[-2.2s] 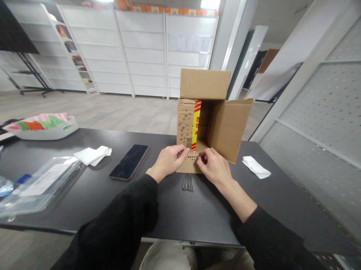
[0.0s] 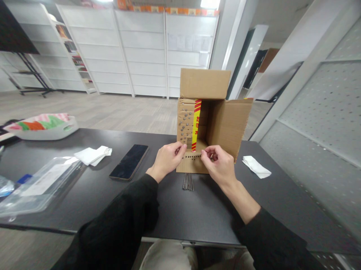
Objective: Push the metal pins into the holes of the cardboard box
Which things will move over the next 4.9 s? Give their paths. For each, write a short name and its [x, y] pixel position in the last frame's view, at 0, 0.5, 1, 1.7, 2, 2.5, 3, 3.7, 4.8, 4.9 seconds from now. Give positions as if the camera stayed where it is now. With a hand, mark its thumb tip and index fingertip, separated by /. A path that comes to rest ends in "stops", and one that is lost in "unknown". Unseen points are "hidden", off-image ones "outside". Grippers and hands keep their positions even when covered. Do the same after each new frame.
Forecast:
thin metal pin: [202, 154] [206, 154] [196, 183] [193, 185] stops
right hand: [204, 152]/[205, 154] [208, 155]/[209, 155] [202, 187]/[201, 190] [201, 195]/[197, 195] [201, 195]/[194, 192] [200, 194]/[193, 191] [201, 195]/[194, 192] [200, 194]/[194, 192] [207, 159]/[207, 158] [206, 159]/[206, 158]

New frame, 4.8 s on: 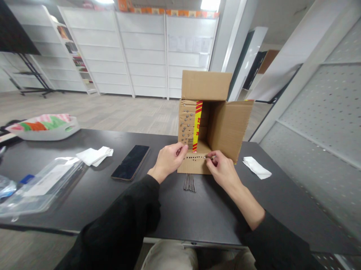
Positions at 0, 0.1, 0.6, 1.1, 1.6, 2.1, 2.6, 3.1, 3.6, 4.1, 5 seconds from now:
thin metal pin: hidden hidden [204, 157] [205, 157] [205, 157] [205, 157] [204, 158] [205, 158] [207, 158] [200, 166] [196, 183]
right hand: [208, 160]/[208, 158] [207, 160]/[207, 159] [206, 159]/[205, 160] [206, 159]/[205, 160] [207, 158]/[207, 160] [209, 159]/[210, 159] [207, 161]/[206, 160] [209, 160]/[207, 158] [212, 158]/[209, 157] [204, 167]/[201, 168] [202, 188]/[199, 188]

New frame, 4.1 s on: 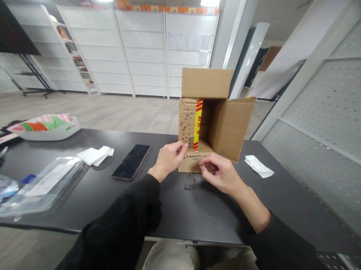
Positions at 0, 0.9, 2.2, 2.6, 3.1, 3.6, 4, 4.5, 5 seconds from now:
thin metal pin: [201, 165] [196, 182] [195, 184] hidden hidden hidden hidden hidden hidden
right hand: [204, 166]/[202, 167] [203, 187]/[200, 187] [203, 194]/[197, 192] [192, 189]/[187, 184] [186, 189]/[184, 180] stops

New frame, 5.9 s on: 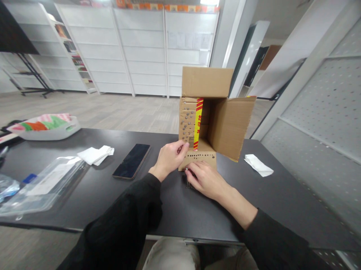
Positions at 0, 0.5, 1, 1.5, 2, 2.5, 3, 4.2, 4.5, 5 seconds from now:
thin metal pin: [186, 171] [188, 159] [186, 153] stops
left hand: [188, 145]/[184, 154] [187, 144]/[184, 153] [185, 142]/[182, 151] [184, 142]/[182, 151] [183, 141]/[181, 149] stops
right hand: [188, 173]/[187, 175] [190, 162]/[186, 163] [187, 156]/[184, 156] [185, 158]/[182, 160] [188, 154]/[185, 153] [186, 157]/[183, 157] [186, 158]/[184, 159] [189, 156]/[187, 157] [189, 156]/[187, 157] [188, 157]/[183, 152]

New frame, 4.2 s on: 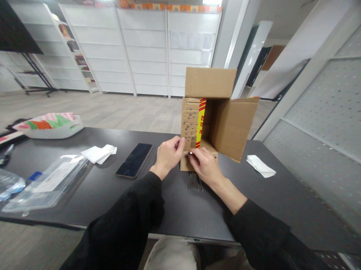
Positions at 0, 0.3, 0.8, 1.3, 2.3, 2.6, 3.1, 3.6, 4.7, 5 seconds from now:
thin metal pin: hidden hidden hidden hidden hidden hidden hidden [186, 178] [191, 153] [192, 152]
right hand: [191, 156]/[188, 157] [191, 156]/[188, 157] [190, 157]/[185, 152] [190, 156]/[188, 157] [193, 169]/[191, 165] [190, 187]/[191, 177] [189, 191]/[189, 182] [188, 184]/[188, 181] [194, 155]/[190, 157] [194, 154]/[192, 155]

